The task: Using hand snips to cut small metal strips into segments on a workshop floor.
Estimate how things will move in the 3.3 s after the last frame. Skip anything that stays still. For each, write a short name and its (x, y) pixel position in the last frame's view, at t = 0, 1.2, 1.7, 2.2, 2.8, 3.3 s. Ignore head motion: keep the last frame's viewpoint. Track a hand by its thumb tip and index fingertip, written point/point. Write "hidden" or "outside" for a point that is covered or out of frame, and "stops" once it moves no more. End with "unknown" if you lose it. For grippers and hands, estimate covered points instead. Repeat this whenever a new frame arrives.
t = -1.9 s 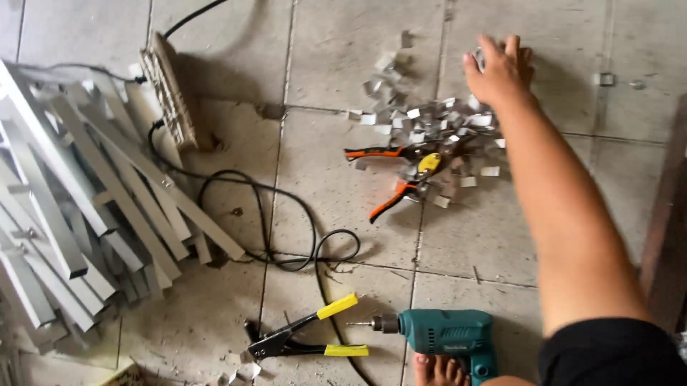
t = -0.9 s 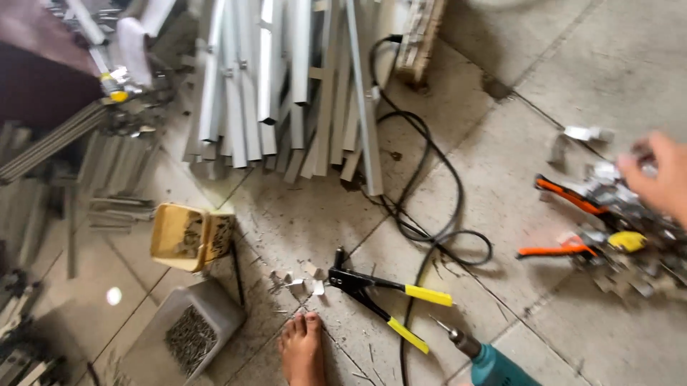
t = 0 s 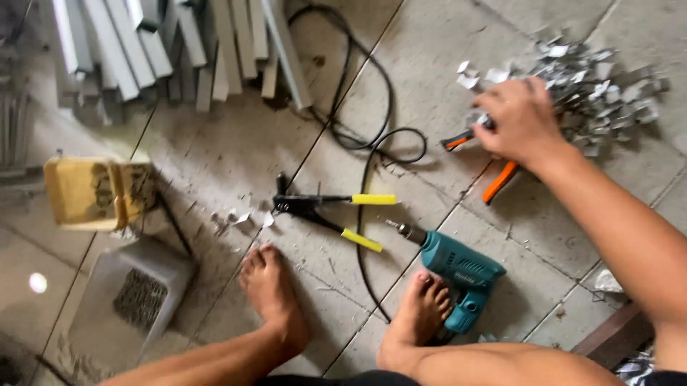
orange-handled tin snips: (502, 145) (463, 118) stops
teal electric drill: (459, 264) (509, 223) (454, 181) (386, 129) (348, 125) (359, 145)
yellow-handled rivet gun: (327, 212) (340, 203) (234, 184) (216, 144) stops
small bunch of metal scraps: (243, 219) (243, 219) (243, 219) (243, 219) (242, 199) (241, 183)
left hand: (277, 257)/(274, 256) (340, 209)/(339, 194) (228, 186)/(230, 180) (142, 162)/(129, 141) (255, 190)/(219, 158) (235, 180)/(227, 178)
right hand: (479, 124)/(478, 105) (518, 254)/(498, 191) unknown

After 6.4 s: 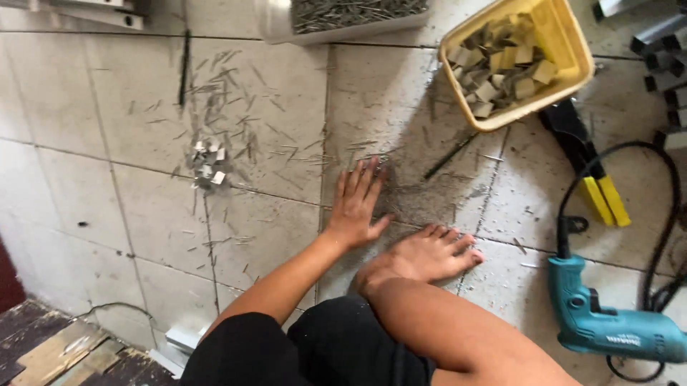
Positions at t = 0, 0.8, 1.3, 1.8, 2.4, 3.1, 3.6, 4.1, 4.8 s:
thin black stick: (451, 157) (483, 218) hidden hidden hidden hidden hidden hidden hidden
left hand: (392, 214)/(384, 168) (488, 237)/(489, 229) (561, 228)/(584, 209) outside outside outside outside outside outside

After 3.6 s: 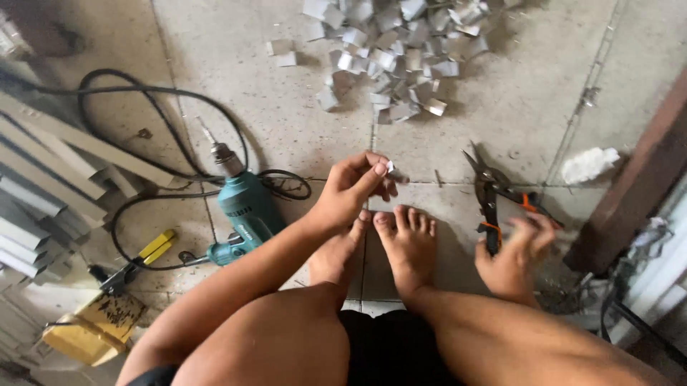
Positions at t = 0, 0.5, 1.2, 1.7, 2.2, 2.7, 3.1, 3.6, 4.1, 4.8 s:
orange-handled tin snips: (497, 195) (495, 196) (414, 159) (401, 164) (410, 159) (395, 159) (406, 146) (416, 135) (394, 174) (407, 166)
small metal angle piece: (388, 167) (356, 171) (321, 165) (311, 165) (318, 161) (312, 158) (312, 155) (315, 160) (320, 162) (322, 170)
left hand: (382, 166)/(391, 168) (351, 161)/(356, 174) (323, 173)/(325, 170) (319, 172)/(317, 174) (322, 170)/(312, 180) (314, 169)/(306, 176) (312, 167)/(305, 173) (316, 170)/(310, 177) (316, 170)/(315, 156) (324, 180)/(320, 175)
right hand: (375, 218)/(397, 209) (507, 232)/(510, 214) (438, 167)/(456, 110) (425, 158)/(445, 124) (423, 149)/(452, 129) (400, 150)/(449, 129) (426, 115)/(460, 123) (420, 121)/(465, 114) (409, 173)/(436, 148) (461, 166)/(459, 146)

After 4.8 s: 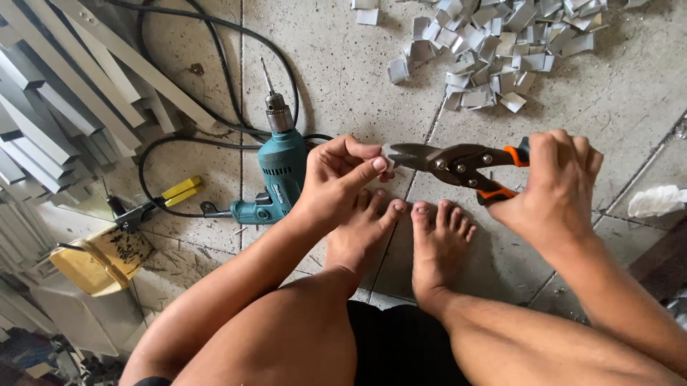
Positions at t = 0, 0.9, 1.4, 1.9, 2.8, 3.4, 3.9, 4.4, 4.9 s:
orange-handled tin snips: (464, 166) (483, 190) (503, 160) (563, 106) (511, 167) (500, 169) (506, 169) (502, 166) (536, 150)
small metal angle piece: (386, 157) hidden hidden hidden (336, 100) stops
small metal angle piece: hidden hidden hidden hidden (385, 159) (390, 171) (387, 178) (389, 180) (397, 188)
small metal angle piece: (397, 71) (412, 57) (409, 75) (385, 65) stops
left hand: (379, 166)/(376, 159) (389, 66)/(402, 60) (388, 95)/(391, 74) (381, 96)/(381, 86) (380, 171)/(378, 162) (381, 174)/(375, 167) (377, 181)/(371, 172) (377, 188)/(379, 181) (373, 203)/(375, 198)
right hand: (517, 177)/(526, 156) (491, 225)/(515, 190) (510, 187)/(544, 148) (545, 162)/(546, 149) (410, 198)/(443, 190) (413, 195)/(438, 190) (526, 165)/(580, 111) (531, 145)/(577, 129) (564, 151)/(601, 116)

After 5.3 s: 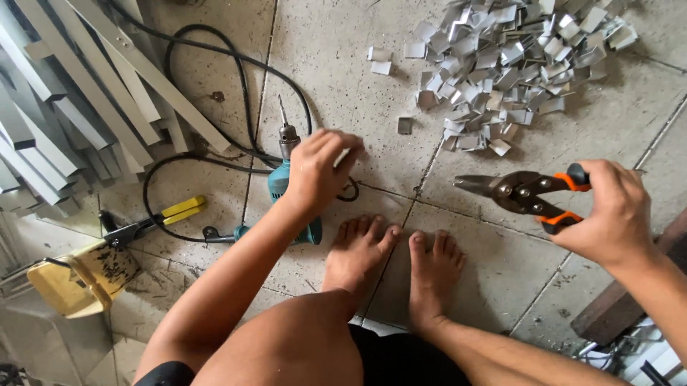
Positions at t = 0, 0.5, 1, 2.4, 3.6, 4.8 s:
orange-handled tin snips: (520, 193) (514, 195) (510, 190) (476, 203) (500, 181) (513, 172)
teal electric drill: (288, 193) (289, 222) (253, 218) stops
small metal angle piece: (395, 161) (376, 103) (376, 103) (376, 103) (362, 135) hidden
small metal angle piece: (405, 125) (405, 125) (405, 125) (395, 207) (375, 108) (375, 108)
left hand: (361, 151)/(361, 147) (316, 189)/(307, 164) (357, 158)/(351, 134) (398, 212)/(382, 201) (370, 135)/(369, 118) (423, 157)/(426, 133)
right hand: (555, 207)/(579, 165) (550, 205)/(576, 167) (553, 203)/(572, 163) (508, 205)/(527, 158) (536, 199)/(563, 163) (525, 195)/(570, 154)

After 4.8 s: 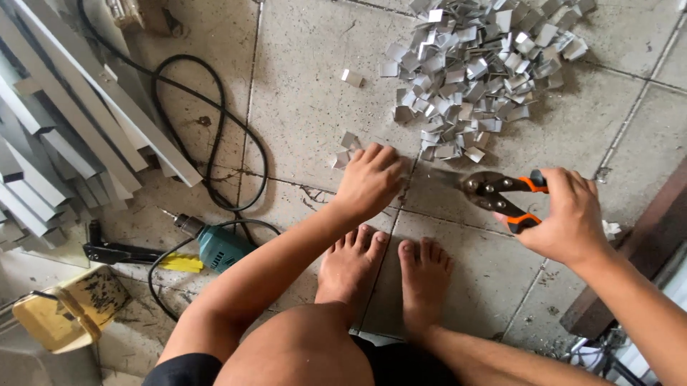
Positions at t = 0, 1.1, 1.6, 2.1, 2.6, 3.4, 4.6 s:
orange-handled tin snips: (488, 192) (450, 219) (454, 218) (477, 203) (478, 202) (460, 207) (461, 207)
small metal angle piece: hidden (381, 227) (385, 229) (320, 181) stops
small metal angle piece: (352, 77) (352, 77) (352, 77) (352, 77) (345, 134) (382, 217) (384, 216)
left hand: (404, 181)/(405, 159) (382, 233)/(366, 226) (375, 234)/(369, 225) (331, 118)/(329, 96) (352, 140)/(357, 127) (376, 222)/(364, 178) (375, 211)/(378, 204)
right hand: (501, 213)/(538, 174) (470, 210)/(500, 200) (490, 210)/(501, 198) (509, 218)/(526, 171) (512, 219)/(528, 172) (508, 208)/(521, 159) (497, 211)/(518, 170)

